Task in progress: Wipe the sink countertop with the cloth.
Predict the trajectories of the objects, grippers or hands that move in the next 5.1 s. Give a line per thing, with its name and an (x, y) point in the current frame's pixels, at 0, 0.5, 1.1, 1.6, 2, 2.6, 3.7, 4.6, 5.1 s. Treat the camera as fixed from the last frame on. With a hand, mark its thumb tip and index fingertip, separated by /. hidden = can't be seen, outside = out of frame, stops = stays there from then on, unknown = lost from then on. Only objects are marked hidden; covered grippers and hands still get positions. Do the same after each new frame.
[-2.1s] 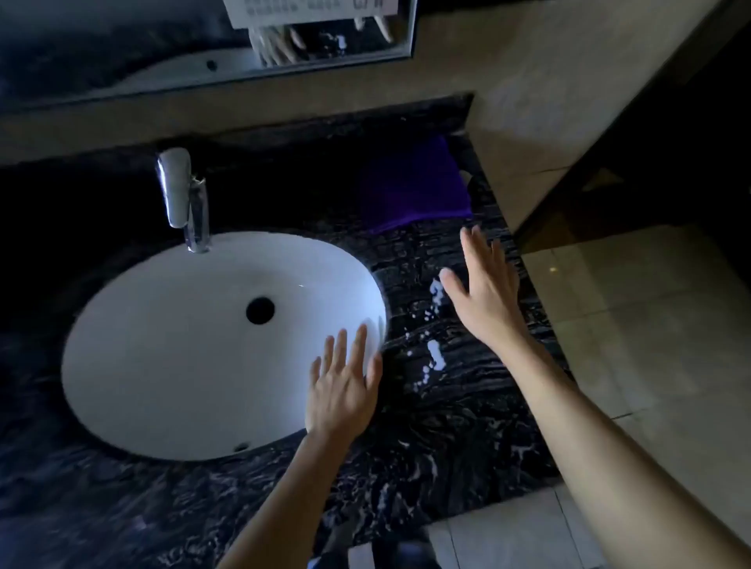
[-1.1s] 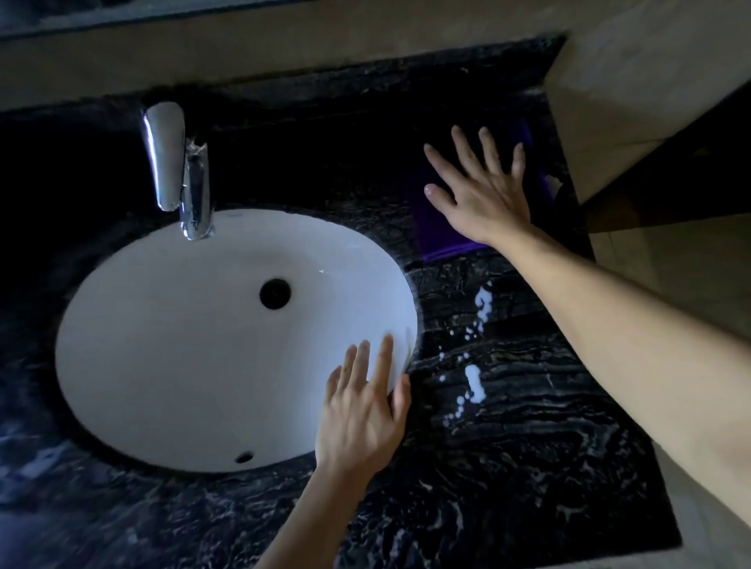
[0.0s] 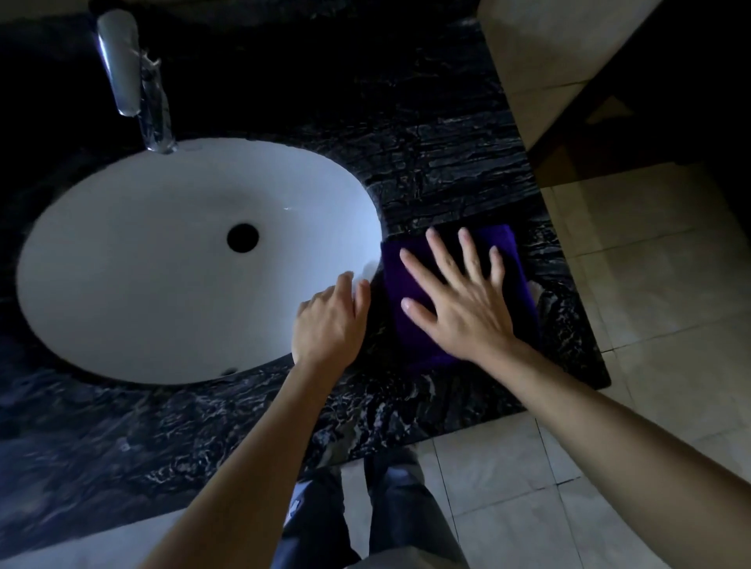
purple cloth: (460, 297) (431, 373) (402, 334) (365, 368) (248, 453) (423, 255) (217, 448) (341, 398) (20, 456)
left hand: (360, 281)/(353, 286) (354, 297)/(347, 327) (287, 333)/(276, 359) (160, 402)/(159, 389) (159, 402)/(158, 395) (162, 400)/(158, 390) (135, 389)/(147, 396) (130, 397)/(144, 378) outside
right hand: (408, 300)/(411, 251) (374, 375)/(387, 322) (355, 331)/(369, 285) (332, 346)/(348, 304) (216, 436)/(232, 387) (387, 233)/(404, 197) (185, 439)/(192, 391) (316, 377)/(342, 335) (2, 483)/outside

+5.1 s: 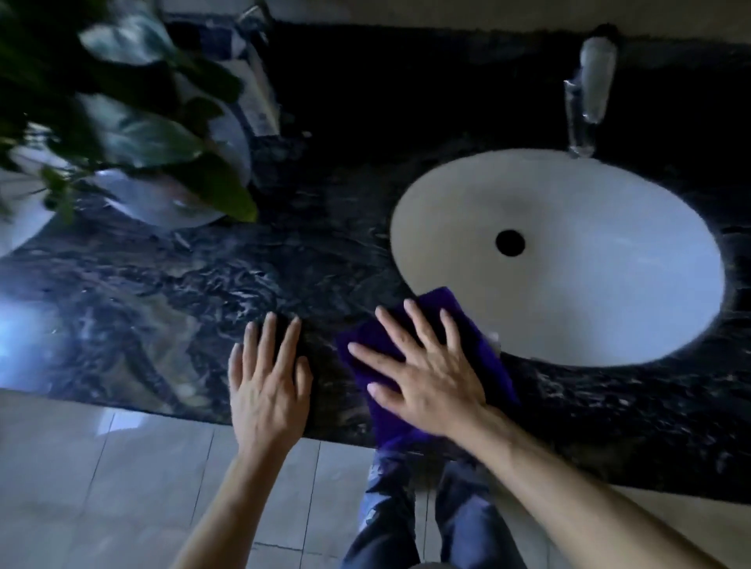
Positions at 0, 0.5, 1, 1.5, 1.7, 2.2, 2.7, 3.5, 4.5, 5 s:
purple cloth: (425, 368) (413, 391) (355, 267) (278, 324) (346, 235) (390, 322) (332, 298) (346, 158) (388, 193) (388, 153)
left hand: (297, 359)/(287, 322) (287, 353)/(271, 319) (241, 352)/(223, 327) (227, 358)/(216, 338) (282, 316)/(267, 294) (294, 303)/(277, 289) (298, 304)/(263, 289) (335, 187)/(310, 178) (343, 180)/(313, 161) (353, 180)/(316, 165)
right hand: (373, 383)/(355, 341) (364, 432)/(339, 382) (317, 281)/(306, 247) (242, 352)/(220, 333) (309, 244)/(298, 220) (350, 346)/(323, 311) (299, 330)/(270, 304) (321, 159)/(306, 140) (349, 213)/(330, 189) (344, 169)/(331, 139)

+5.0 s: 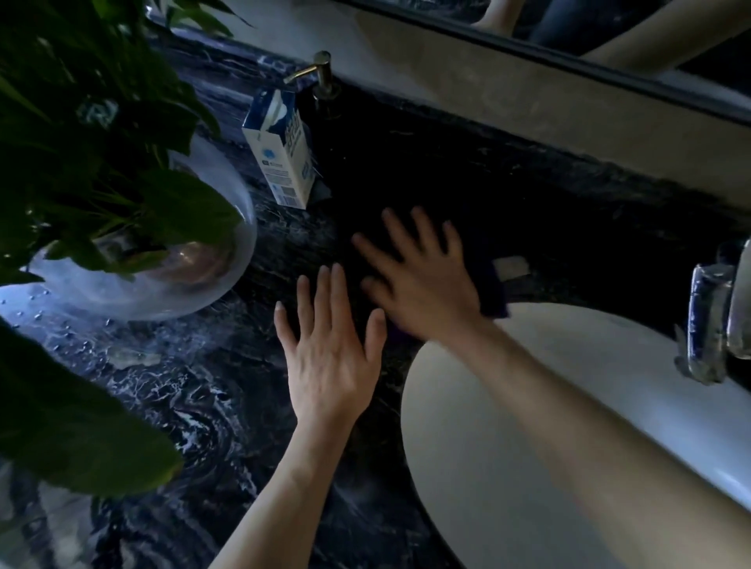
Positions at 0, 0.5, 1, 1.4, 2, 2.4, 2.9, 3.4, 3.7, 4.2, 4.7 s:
purple cloth: (428, 272) (582, 269) (508, 254) (446, 259) (550, 265) (360, 343) outside outside outside outside outside
left hand: (373, 309)/(333, 268) (379, 318)/(344, 274) (379, 316)/(347, 272) (379, 314)/(347, 273) (375, 309)/(345, 270) (304, 339)/(297, 298) (337, 478)/(339, 431) outside outside outside outside
right hand: (368, 278)/(363, 234) (542, 250)/(550, 216) (460, 233)/(464, 202) (383, 243)/(393, 202) (502, 234)/(519, 202) (299, 375)/(298, 314) outside outside outside outside outside

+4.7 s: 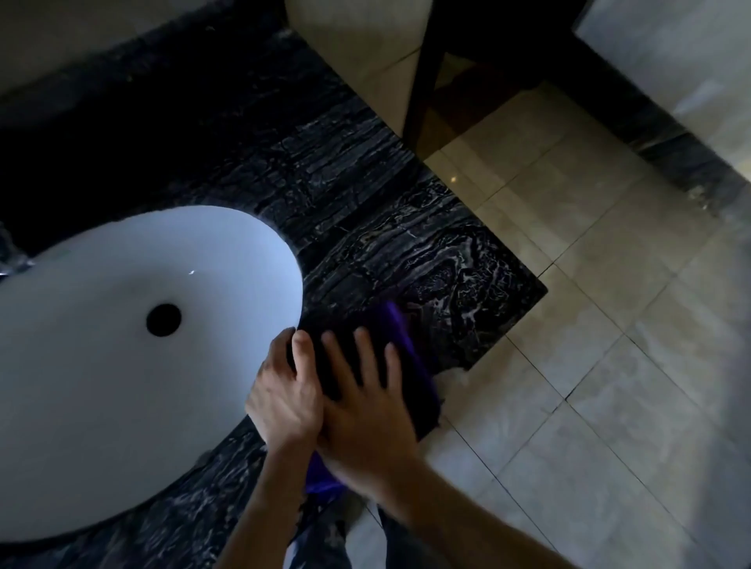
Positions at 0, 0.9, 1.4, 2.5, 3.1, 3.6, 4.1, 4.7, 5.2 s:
purple cloth: (358, 397) (382, 356) (367, 391) (374, 188) (331, 218) (368, 218) (339, 121) (267, 160) (371, 171)
left hand: (293, 338)/(300, 331) (307, 337)/(302, 329) (294, 346)/(271, 319) (314, 227)/(298, 241) (311, 231)/(268, 222) (298, 214)/(249, 220) (298, 192)/(253, 210) (279, 191)/(230, 205) (277, 182)/(241, 208)
right hand: (304, 414)/(305, 349) (320, 369)/(313, 324) (310, 415)/(302, 359) (326, 206)/(321, 169) (288, 246)/(271, 206) (336, 250)/(315, 214) (303, 134)/(293, 104) (237, 189)/(207, 161) (336, 194)/(320, 159)

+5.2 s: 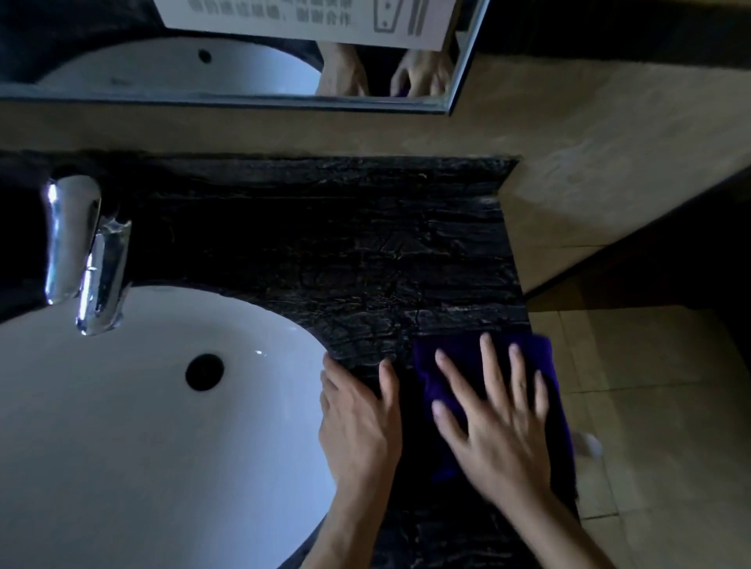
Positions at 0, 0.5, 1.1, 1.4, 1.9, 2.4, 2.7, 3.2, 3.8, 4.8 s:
purple cloth: (493, 413) (440, 335) (343, 313) (284, 278) (365, 266) (275, 259) (356, 259) (411, 253) (340, 257) (409, 277)
left hand: (388, 361)/(336, 351) (383, 362)/(333, 344) (185, 371)/(190, 353) (54, 251)/(36, 240) (51, 211)/(67, 211) (51, 213)/(70, 212) (48, 210)/(70, 210) (59, 230)/(66, 217) (59, 226)/(63, 211) (82, 258)/(62, 230)
right hand: (439, 406)/(446, 354) (386, 348)/(387, 298) (289, 333)/(289, 279) (223, 289)/(233, 248) (329, 257)/(342, 226) (236, 259)/(238, 229) (313, 240)/(337, 214) (375, 241)/(388, 219) (309, 247)/(319, 224) (378, 268)/(393, 242)

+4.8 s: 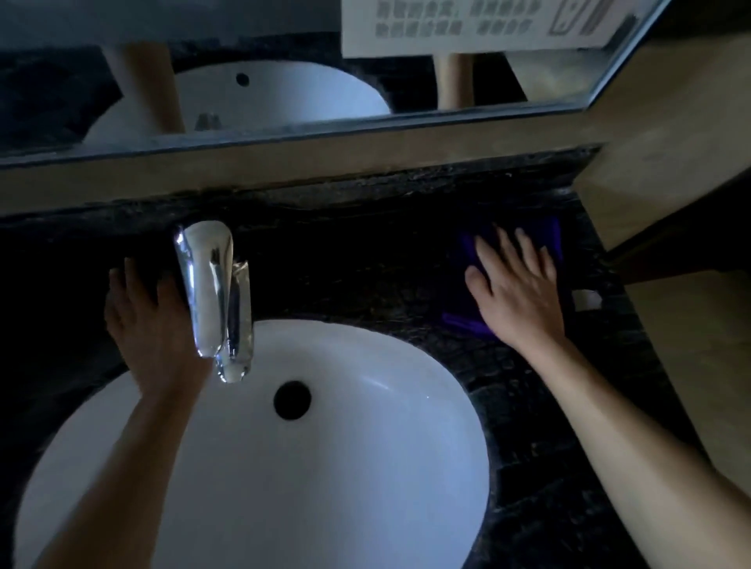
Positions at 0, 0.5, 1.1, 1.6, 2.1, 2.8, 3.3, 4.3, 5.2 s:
purple cloth: (505, 279) (472, 300) (420, 271) (527, 293) (584, 252) (487, 323) (499, 331) (590, 414) outside
left hand: (183, 302)/(157, 275) (393, 269)/(388, 242) (381, 258)/(367, 214) (395, 267)/(383, 229) (395, 270)/(384, 234) (390, 269)/(382, 232) (392, 269)/(382, 232) (391, 268)/(383, 229) outside/(453, 540)
right hand: (473, 274)/(477, 246) (417, 301)/(407, 264) (380, 268)/(370, 229) (473, 292)/(470, 258) (580, 234)/(576, 212) (443, 317)/(429, 278) (451, 330)/(442, 282) (550, 406)/(549, 348) outside/(547, 535)

